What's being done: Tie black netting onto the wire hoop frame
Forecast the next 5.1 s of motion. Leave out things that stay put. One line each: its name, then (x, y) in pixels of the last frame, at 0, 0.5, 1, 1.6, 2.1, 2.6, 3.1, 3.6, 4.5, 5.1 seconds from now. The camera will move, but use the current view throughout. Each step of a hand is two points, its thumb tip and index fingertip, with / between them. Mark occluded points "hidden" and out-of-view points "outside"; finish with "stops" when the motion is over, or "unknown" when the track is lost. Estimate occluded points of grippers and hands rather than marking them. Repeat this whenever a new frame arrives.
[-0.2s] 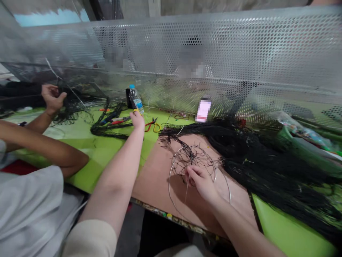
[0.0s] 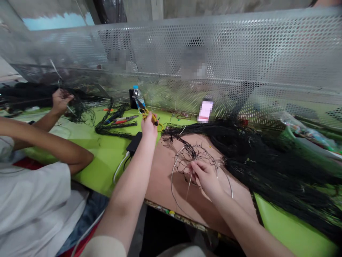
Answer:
yellow and black long-nose pliers: (145, 112) (196, 139) (207, 146) (214, 152) (232, 153) (231, 153) (225, 151) (210, 154) (207, 156) (205, 155)
thin straight metal wire: (189, 186) (207, 149) hidden hidden hidden (198, 171) (198, 142) (194, 147) hidden hidden
left hand: (150, 113)/(152, 113) (203, 158)/(195, 154) (207, 168)/(200, 161) (209, 170)/(208, 164) (209, 166)/(214, 161) (198, 155)/(201, 150) (194, 150)/(193, 139) (193, 148)/(194, 147) (194, 151)/(197, 151) (197, 152)/(198, 153)
right hand: (190, 162)/(189, 170) (199, 157)/(197, 168) (200, 161)/(199, 165) (213, 158)/(210, 155) (220, 157)/(219, 153) (220, 158)/(225, 156) (226, 163)/(220, 164) (206, 171)/(209, 174) (208, 174)/(210, 150) (205, 167)/(203, 155)

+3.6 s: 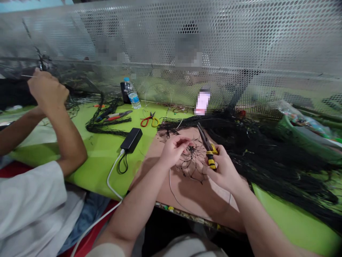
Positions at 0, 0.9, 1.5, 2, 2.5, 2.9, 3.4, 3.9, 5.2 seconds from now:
yellow and black long-nose pliers: (208, 148) (204, 151) (203, 151) (201, 152) (201, 156) (201, 157) (203, 155) stops
wire hoop with black netting: (194, 165) (194, 165) (195, 166) (194, 167) (192, 170) (190, 171) (190, 171) (189, 170) (192, 171)
thin straight metal wire: (191, 141) hidden hidden hidden hidden hidden (196, 151) (197, 150) (162, 153)
left hand: (190, 142)/(191, 141) (192, 146)/(195, 146) (194, 147)/(196, 147) (193, 147)/(195, 150) (192, 148)/(194, 151) (193, 148)/(194, 151) (195, 151)/(196, 151) (197, 154)/(199, 153) (198, 151)/(199, 155)
right hand: (205, 165)/(207, 168) (206, 168)/(207, 144) (203, 162)/(201, 149) (203, 162)/(198, 151) (204, 161)/(196, 157) (204, 162)/(195, 158) (197, 168)/(196, 157) (197, 167)/(198, 162) (200, 166)/(200, 155)

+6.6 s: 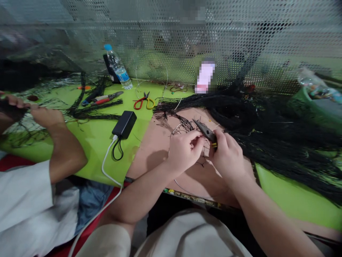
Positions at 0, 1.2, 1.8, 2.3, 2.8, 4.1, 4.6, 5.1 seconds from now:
yellow and black long-nose pliers: (208, 133) (207, 132) (210, 132) (217, 138) (218, 134) (211, 137) stops
wire hoop with black netting: (199, 153) (200, 153) (200, 154) (204, 152) (206, 152) (202, 153) stops
left hand: (202, 137)/(205, 140) (199, 135)/(199, 137) (203, 138)/(203, 136) (198, 132)/(200, 131) (204, 137)/(207, 134) stops
right hand: (213, 143)/(212, 131) (214, 143)/(211, 133) (210, 142)/(207, 134) (210, 144)/(208, 144) (213, 143)/(209, 137) (210, 147)/(209, 145) (210, 145)/(208, 132) (207, 146)/(208, 135)

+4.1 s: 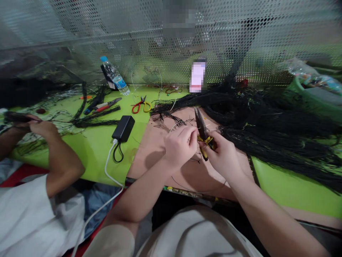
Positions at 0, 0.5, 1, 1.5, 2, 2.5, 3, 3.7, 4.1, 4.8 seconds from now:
thin straight metal wire: hidden hidden hidden (197, 129) (197, 129) (158, 145) (158, 145) hidden hidden hidden
right hand: (202, 143)/(201, 141) (202, 141)/(199, 130) (200, 143)/(200, 132) (200, 144)/(199, 134) (199, 144)/(199, 134) (200, 143)/(200, 135) (201, 144)/(201, 139) (200, 144)/(199, 135) stops

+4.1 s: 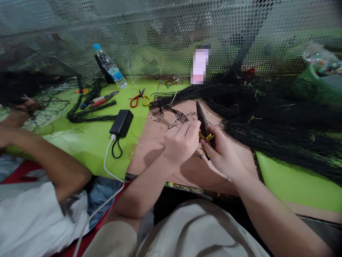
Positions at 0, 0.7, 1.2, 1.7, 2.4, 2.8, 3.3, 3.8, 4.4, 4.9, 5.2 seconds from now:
left hand: (197, 126)/(200, 123) (197, 126)/(197, 124) (195, 126)/(196, 126) (194, 126)/(195, 126) (194, 125)/(194, 127) (192, 123)/(194, 125) (194, 126)/(195, 119) (196, 121)/(198, 121) (199, 123)/(198, 133) (197, 126)/(194, 138) (199, 123)/(200, 122)
right hand: (201, 141)/(201, 129) (202, 140)/(202, 130) (201, 140)/(200, 133) (201, 140)/(200, 132) (200, 139)/(198, 133) (199, 138)/(198, 130) (201, 141)/(197, 131) (206, 141)/(200, 130) (208, 144)/(202, 128) (213, 143)/(205, 121) (210, 143)/(203, 125)

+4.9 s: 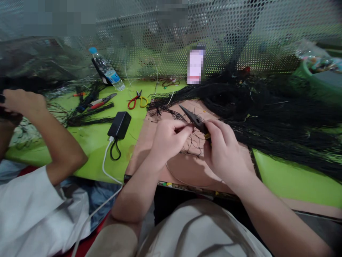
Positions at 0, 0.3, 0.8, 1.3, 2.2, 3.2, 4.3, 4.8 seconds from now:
yellow and black long-nose pliers: (198, 124) (203, 126) (204, 127) (201, 120) (201, 124) (200, 124) (201, 125) (200, 119)
left hand: (192, 126)/(189, 138) (194, 123)/(195, 122) (194, 124)/(196, 123) (194, 115)/(196, 117) (195, 118)/(193, 121) (193, 117)/(190, 121) (194, 119)/(193, 123) (193, 119)/(192, 123)
right hand: (208, 142)/(200, 121) (206, 142)/(198, 124) (208, 139)/(199, 123) (203, 134)/(199, 116) (202, 141)/(199, 119) (200, 141)/(198, 120) (201, 140)/(199, 118) (200, 132)/(195, 116)

